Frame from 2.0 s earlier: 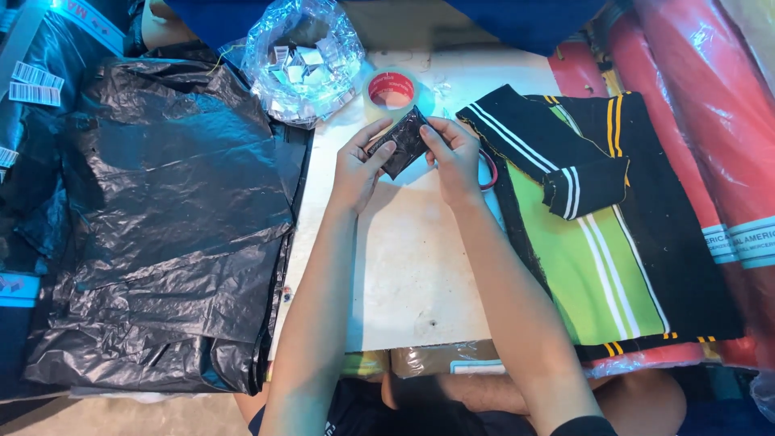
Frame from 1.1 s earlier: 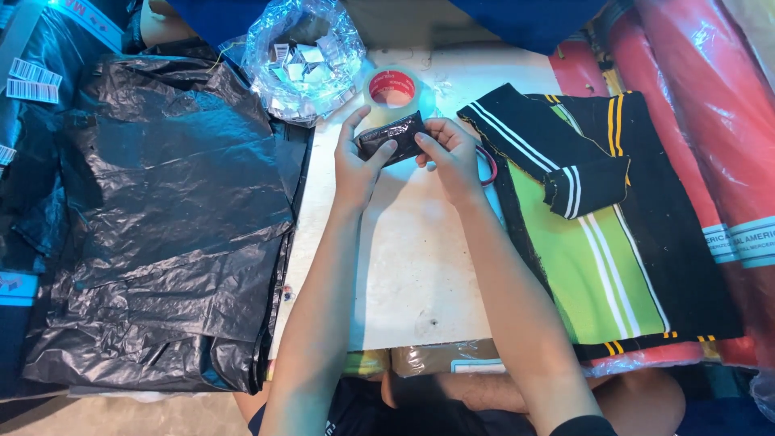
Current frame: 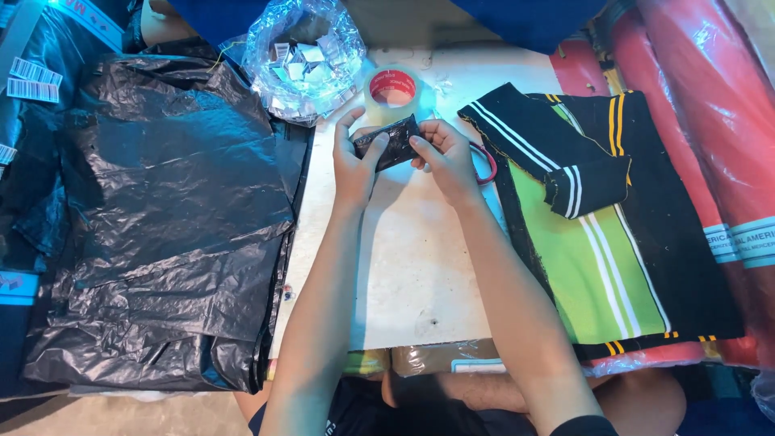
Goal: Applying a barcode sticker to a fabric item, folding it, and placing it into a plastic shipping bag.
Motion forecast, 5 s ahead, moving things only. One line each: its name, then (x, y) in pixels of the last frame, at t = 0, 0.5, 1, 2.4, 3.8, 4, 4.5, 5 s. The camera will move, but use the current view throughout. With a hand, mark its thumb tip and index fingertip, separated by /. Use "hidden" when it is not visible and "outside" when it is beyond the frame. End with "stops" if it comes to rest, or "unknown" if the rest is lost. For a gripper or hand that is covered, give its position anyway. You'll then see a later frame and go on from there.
small black package with barcode: (387, 142) (391, 143) (409, 114) (399, 137) (367, 117) (377, 112) (382, 97) (338, 12)
left hand: (383, 135)/(362, 109) (357, 121)/(358, 107) (382, 129)/(386, 121) (381, 124)/(398, 134) (342, 122)/(352, 120) (366, 123)/(353, 121) (386, 129)/(382, 125) (346, 114)/(361, 116)
right hand: (415, 136)/(412, 131) (413, 134)/(411, 131) (431, 125)/(434, 115) (424, 128)/(417, 124) (380, 162)/(374, 123) (387, 154)/(385, 118) (397, 136)/(404, 121) (362, 56)/(369, 53)

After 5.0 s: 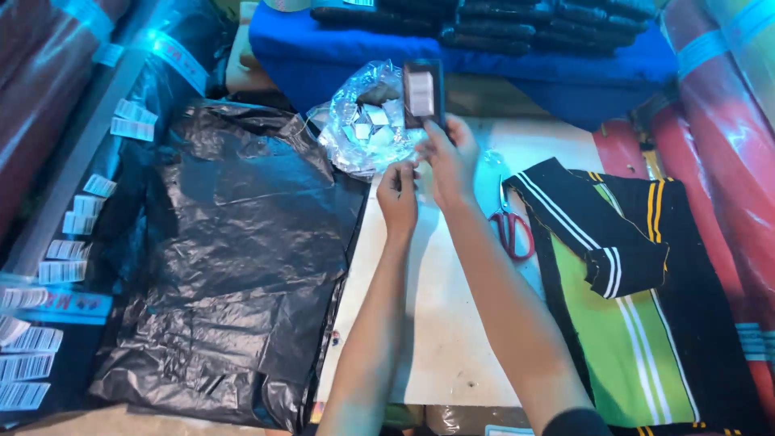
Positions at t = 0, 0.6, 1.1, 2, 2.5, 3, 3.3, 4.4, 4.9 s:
small black package with barcode: (423, 93) outside outside outside outside hidden hidden hidden hidden
black fabric strip with white stripes: (591, 225) (591, 225) (591, 225) (591, 225) (591, 225) (591, 225) (591, 225) (478, 197) (407, 189)
left hand: (404, 165)/(417, 169) (434, 187)/(434, 175) (431, 183)/(435, 178) (428, 185)/(434, 182) (415, 191)/(419, 196) (432, 195)/(433, 201) (439, 191)/(441, 195) (434, 203)/(434, 185) (346, 175)/(331, 175)
right hand: (428, 121)/(433, 118) (404, 30)/(412, 25) outside (395, 17)/outside (440, 180)/(438, 170) (437, 201)/(434, 199) (447, 194)/(444, 194) (415, 211)/(404, 194) (487, 194)/(504, 182)

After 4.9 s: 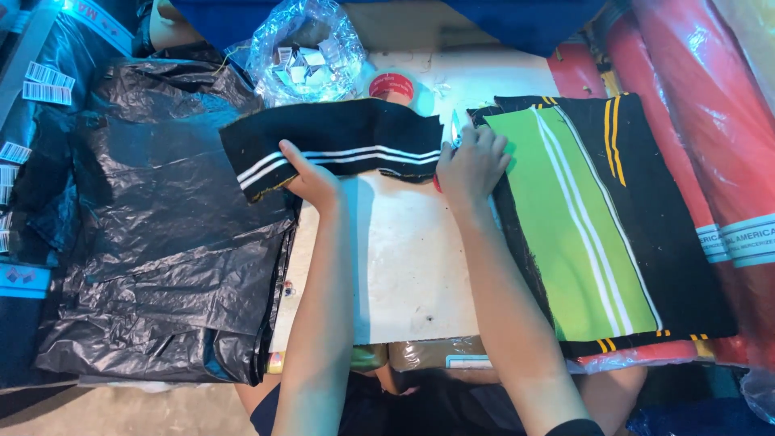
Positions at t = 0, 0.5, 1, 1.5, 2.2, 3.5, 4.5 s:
black fabric strip with white stripes: (337, 140) (337, 148) (347, 146) (331, 147) (403, 150) (361, 155) (344, 150)
red-handled scissors: (453, 137) (449, 162) (578, 128) (568, 137) stops
left hand: (287, 139)/(274, 142) (304, 129)/(306, 146) (329, 130)/(320, 140) (308, 137)/(294, 142) (365, 124)/(367, 144) (317, 127)/(272, 110) (420, 174)/(422, 154)
right hand: (447, 146)/(463, 131) (450, 145)/(472, 124) (567, 132)/(612, 153) (451, 126)/(467, 110) (471, 117)/(499, 120) (502, 112)/(513, 113) (527, 135)/(539, 110)

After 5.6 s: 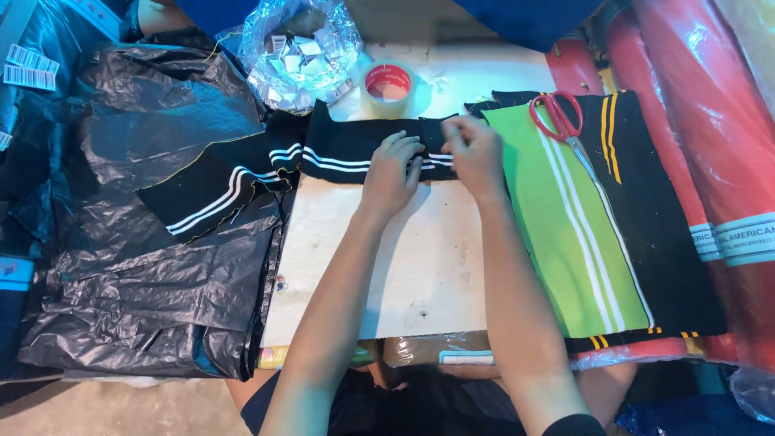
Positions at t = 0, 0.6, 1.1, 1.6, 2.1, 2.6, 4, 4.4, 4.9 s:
left hand: (420, 160)/(423, 147) (430, 172)/(435, 156) (433, 172)/(436, 162) (435, 174)/(437, 164) (422, 168)/(430, 145) (415, 152)/(417, 126) (392, 157)/(399, 151) (408, 164)/(413, 154) (422, 174)/(423, 162)
right hand: (451, 125)/(442, 127) (454, 143)/(453, 137) (455, 149)/(471, 128) (465, 140)/(467, 148) (447, 128)/(451, 139) (433, 127)/(430, 131) (415, 148)/(436, 151) (431, 145)/(448, 124) (426, 138)/(445, 115)

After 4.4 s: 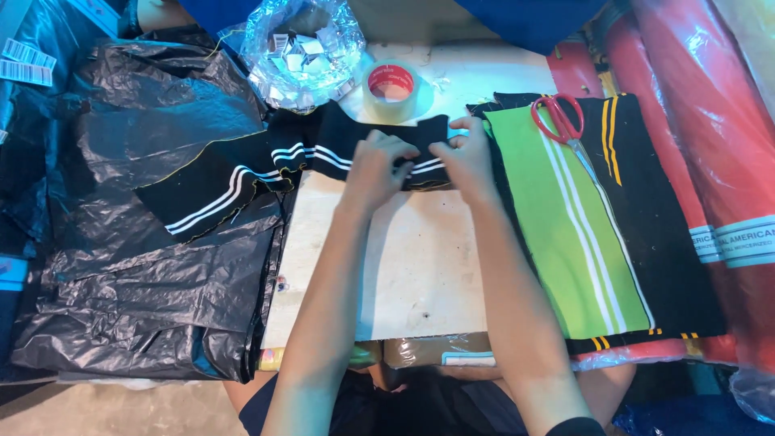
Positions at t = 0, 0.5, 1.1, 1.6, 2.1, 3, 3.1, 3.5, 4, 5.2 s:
left hand: (410, 165)/(415, 155) (424, 175)/(425, 163) (398, 153)/(401, 133) (365, 126)/(370, 117) (395, 155)/(401, 147) (430, 170)/(430, 161) (432, 173)/(432, 164) (433, 193)/(427, 179) (371, 140)/(376, 135) (372, 146)/(380, 133)
right hand: (433, 146)/(450, 125) (429, 139)/(447, 116) (425, 134)/(421, 113) (393, 158)/(406, 129) (436, 137)/(450, 151) (449, 132)/(465, 119) (445, 133)/(460, 119) (442, 137)/(454, 120) (428, 131)/(430, 120) (380, 162)/(394, 135)

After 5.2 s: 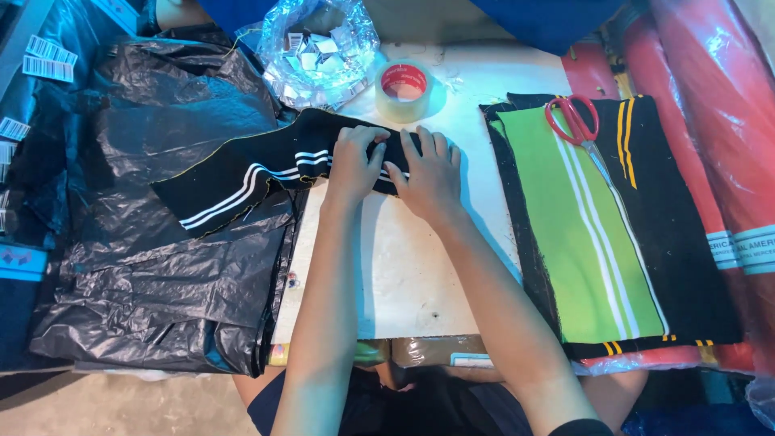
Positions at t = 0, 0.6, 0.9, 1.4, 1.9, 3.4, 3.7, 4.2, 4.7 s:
black fabric strip with white stripes: (300, 149) (300, 147) (301, 148) (301, 148) (312, 169) stops
left hand: (380, 146)/(388, 134) (402, 162)/(408, 148) (402, 159)/(408, 146) (394, 166)/(401, 153) (429, 175)/(431, 165) (368, 139)/(382, 122) (371, 137)/(384, 122) (381, 136)/(388, 126) (400, 163)/(407, 151)
right hand: (387, 162)/(402, 136) (404, 144)/(418, 122) (446, 122)/(456, 111) (423, 149)/(446, 165) (445, 144)/(452, 146) (385, 167)/(397, 135) (388, 202)/(402, 137) (387, 202)/(402, 131) (428, 152)/(446, 131)

